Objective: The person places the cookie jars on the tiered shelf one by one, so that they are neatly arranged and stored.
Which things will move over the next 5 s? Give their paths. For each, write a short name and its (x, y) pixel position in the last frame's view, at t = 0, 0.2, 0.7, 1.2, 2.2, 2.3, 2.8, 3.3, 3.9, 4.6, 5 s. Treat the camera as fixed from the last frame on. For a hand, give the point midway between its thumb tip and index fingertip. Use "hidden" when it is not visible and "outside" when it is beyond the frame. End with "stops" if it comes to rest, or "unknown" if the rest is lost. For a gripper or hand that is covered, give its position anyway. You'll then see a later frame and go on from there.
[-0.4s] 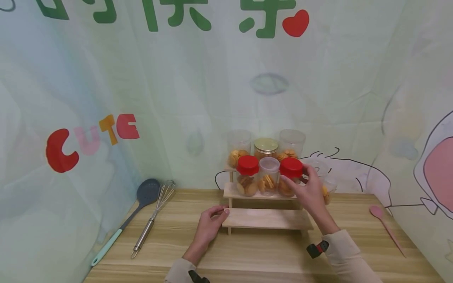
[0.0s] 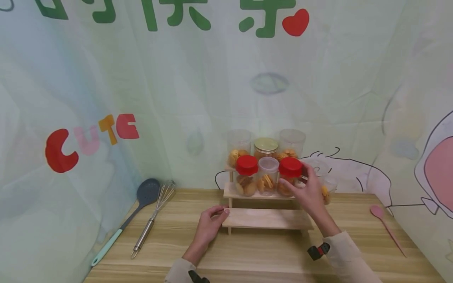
small clear cookie jar: (328, 189) (328, 189) (328, 189) (328, 189) (328, 189) (329, 190) (334, 194) (322, 198) (279, 207) (259, 204) (259, 204)
right hand: (280, 170) (285, 177) (315, 181) (326, 179) (323, 179) (323, 179) (328, 183) (316, 188) (274, 196) (251, 195) (257, 196)

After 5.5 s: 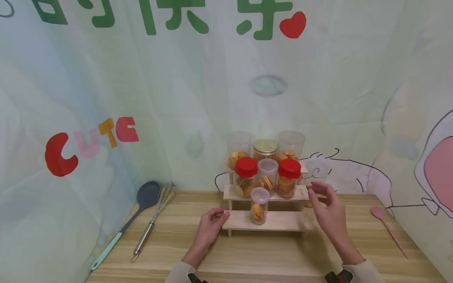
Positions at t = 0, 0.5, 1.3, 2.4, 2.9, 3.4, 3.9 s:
tall clear cookie jar: (315, 176) (315, 176) (315, 183) (327, 193) (307, 197) (287, 199) (285, 200)
right hand: (300, 185) (316, 173) (308, 175) (320, 184) (302, 188) (282, 190) (278, 191)

